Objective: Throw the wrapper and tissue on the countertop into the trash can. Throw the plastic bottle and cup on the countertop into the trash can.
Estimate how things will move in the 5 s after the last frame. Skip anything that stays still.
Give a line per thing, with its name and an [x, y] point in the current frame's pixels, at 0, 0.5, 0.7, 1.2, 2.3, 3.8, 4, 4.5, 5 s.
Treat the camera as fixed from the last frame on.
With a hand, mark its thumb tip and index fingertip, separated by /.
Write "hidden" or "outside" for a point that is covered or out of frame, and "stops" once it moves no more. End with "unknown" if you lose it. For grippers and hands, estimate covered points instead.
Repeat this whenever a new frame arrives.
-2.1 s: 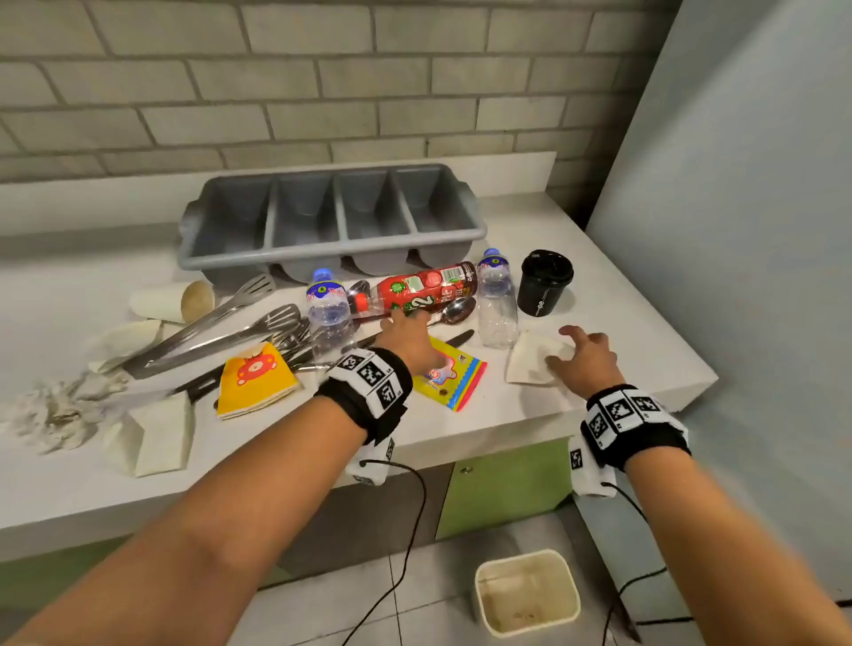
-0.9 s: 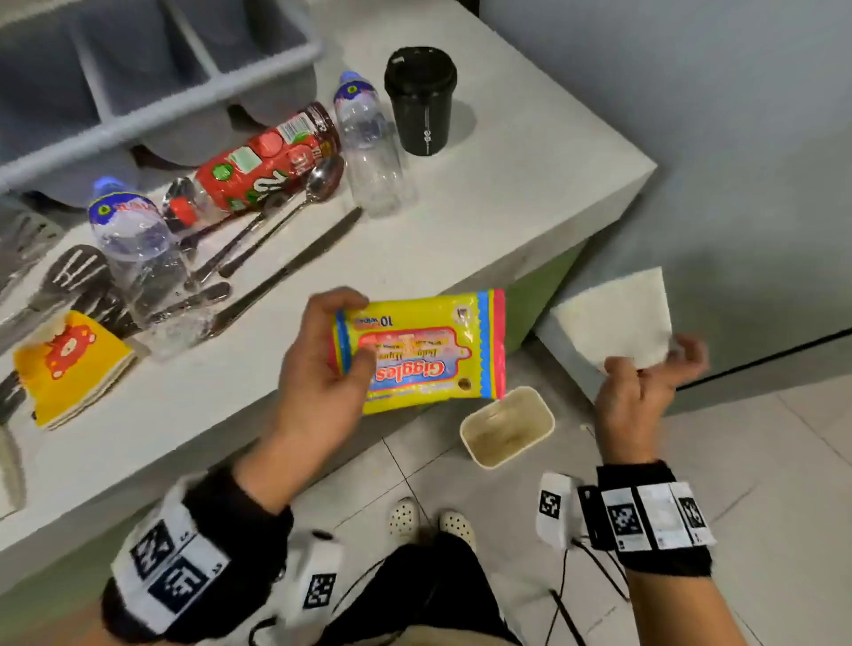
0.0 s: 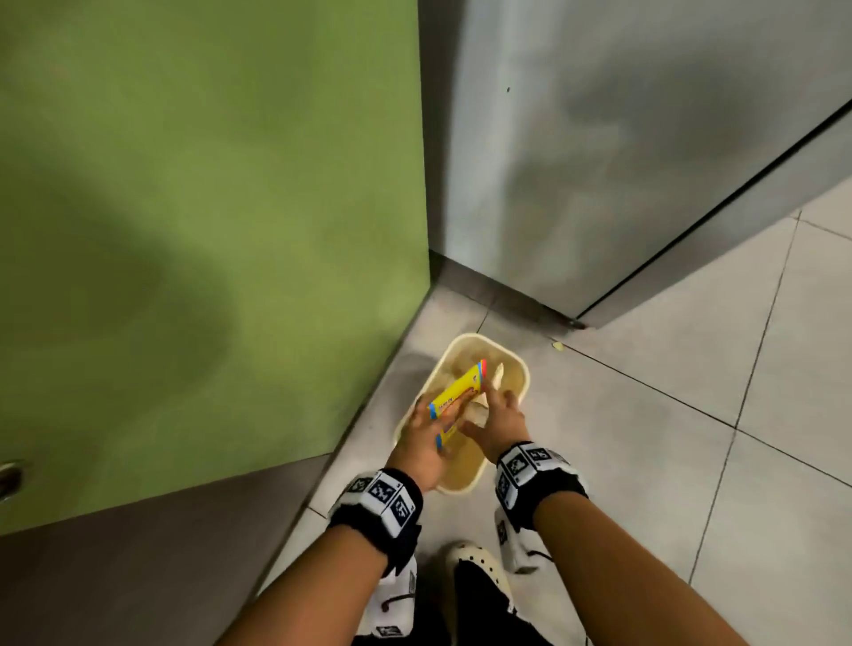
yellow wipes wrapper: [458, 394] [449, 437] [449, 437] [449, 437] [449, 437] [449, 437] [449, 437] hidden hidden
flattened white paper: [489, 394] [457, 405] [457, 405] [457, 405] [457, 405] hidden hidden hidden hidden
left hand: [436, 450]/[453, 409] [428, 468]/[443, 447] [456, 598]/[451, 423] unknown
right hand: [465, 422]/[484, 383] [504, 452]/[497, 424] [488, 464]/[468, 420] unknown

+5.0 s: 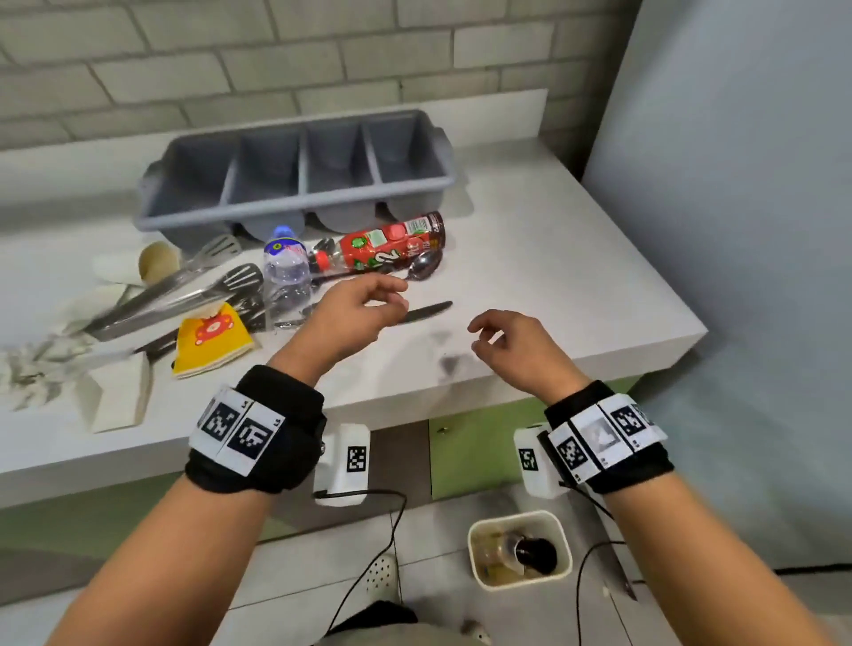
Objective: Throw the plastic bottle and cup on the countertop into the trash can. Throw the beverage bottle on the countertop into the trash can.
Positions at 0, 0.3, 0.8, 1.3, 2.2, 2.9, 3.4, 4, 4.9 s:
clear water bottle with blue cap: [286, 276] [286, 276] [291, 283] [297, 222] [531, 504] [511, 532] stops
red beverage bottle: [381, 245] [381, 245] [375, 245] [417, 205] [622, 565] [530, 557] [525, 559] [513, 562] [513, 562]
left hand: [393, 302]/[400, 285] [306, 275]/[278, 255] [306, 284]/[265, 241] [301, 250]/[261, 184] [536, 534]/[530, 486] [506, 547]/[508, 526] [498, 545]/[511, 533] [536, 517]/[541, 508] [189, 309]/[193, 297]
right hand: [470, 340]/[461, 328] [405, 281]/[397, 268] [391, 263]/[371, 220] [415, 227]/[421, 177] [604, 562]/[626, 568] [519, 551]/[532, 563] [529, 545]/[520, 555] [550, 549]/[547, 546] [310, 320]/[304, 318]

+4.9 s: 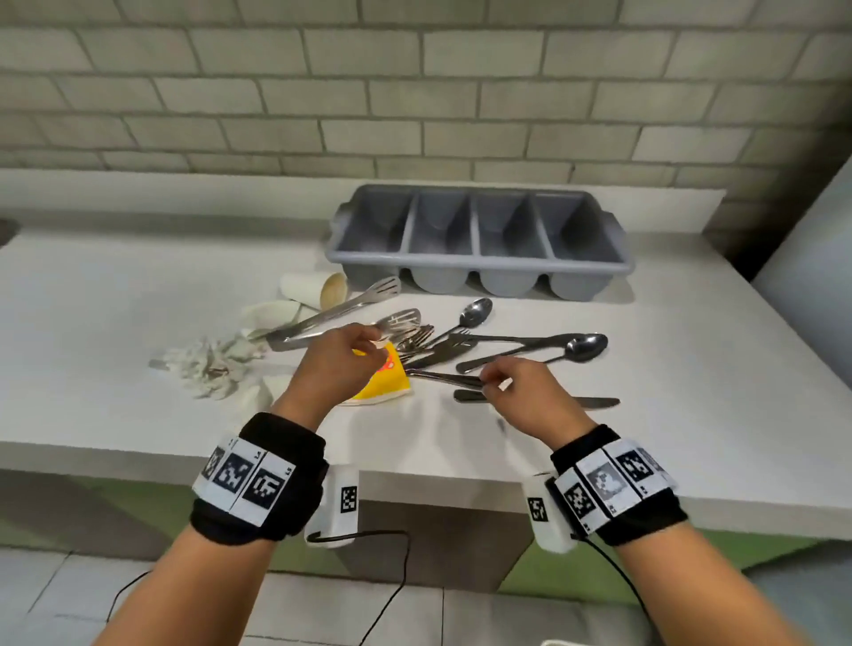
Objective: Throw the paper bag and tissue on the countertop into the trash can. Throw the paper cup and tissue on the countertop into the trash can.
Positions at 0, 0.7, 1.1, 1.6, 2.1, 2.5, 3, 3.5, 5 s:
yellow paper bag with red bear: [379, 377] [379, 377] [399, 372] [703, 506] outside outside outside stops
flattened white paper: [260, 396] [260, 396] [269, 381] [610, 497] outside outside outside stops
left hand: [385, 350]/[385, 338] [298, 408]/[275, 372] [277, 376]/[256, 346] [588, 488]/[586, 454] outside/[633, 645] outside/[579, 645] outside outside [267, 306]/[257, 290]
right hand: [488, 386]/[477, 380] [375, 384]/[405, 336] [413, 366]/[415, 347] [747, 559]/[750, 526] outside outside outside outside [311, 296]/[318, 275]

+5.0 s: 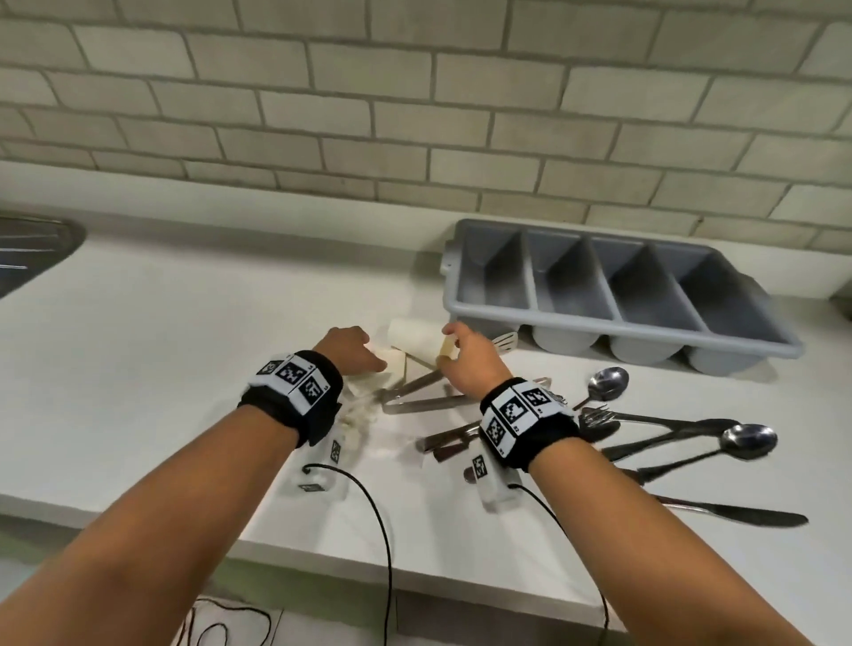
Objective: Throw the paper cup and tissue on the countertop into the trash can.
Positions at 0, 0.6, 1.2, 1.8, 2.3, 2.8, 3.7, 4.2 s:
flattened white paper: [383, 369] [379, 371] [412, 310] outside outside outside outside outside
white paper cup: [422, 340] [416, 336] [529, 313] outside outside outside outside outside
left hand: [384, 362]/[365, 338] [385, 373]/[360, 357] [395, 296]/[398, 292] outside outside outside outside unknown
right hand: [441, 358]/[443, 332] [430, 349]/[434, 318] [554, 347]/[576, 306] outside outside outside outside unknown

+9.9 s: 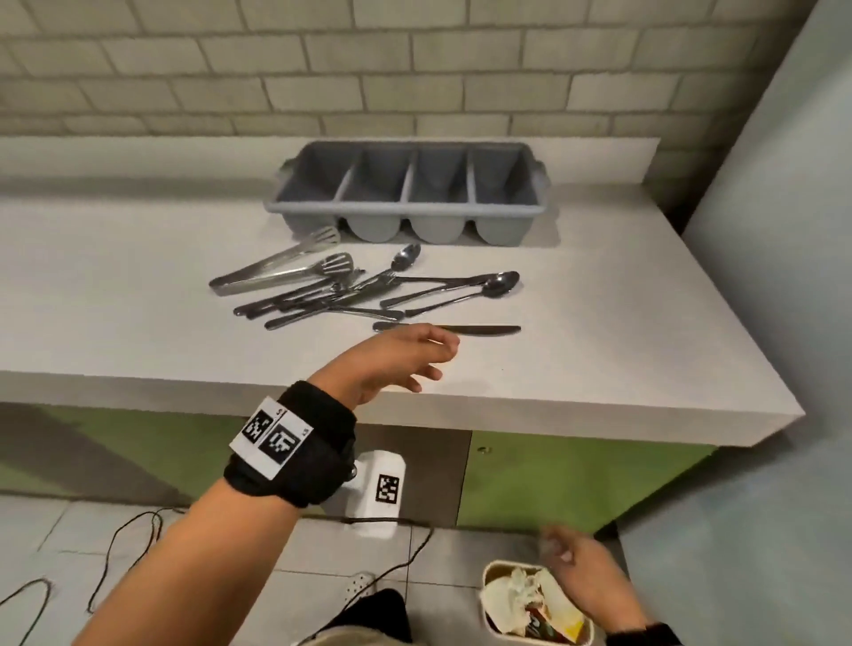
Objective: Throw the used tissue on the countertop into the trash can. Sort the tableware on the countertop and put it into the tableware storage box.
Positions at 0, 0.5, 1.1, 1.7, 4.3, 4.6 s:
metal tongs: [280, 266] [280, 266] [306, 265] [282, 248] [324, 186] [324, 186]
metal fork: [309, 296] [309, 296] [309, 296] [312, 246] hidden [377, 194]

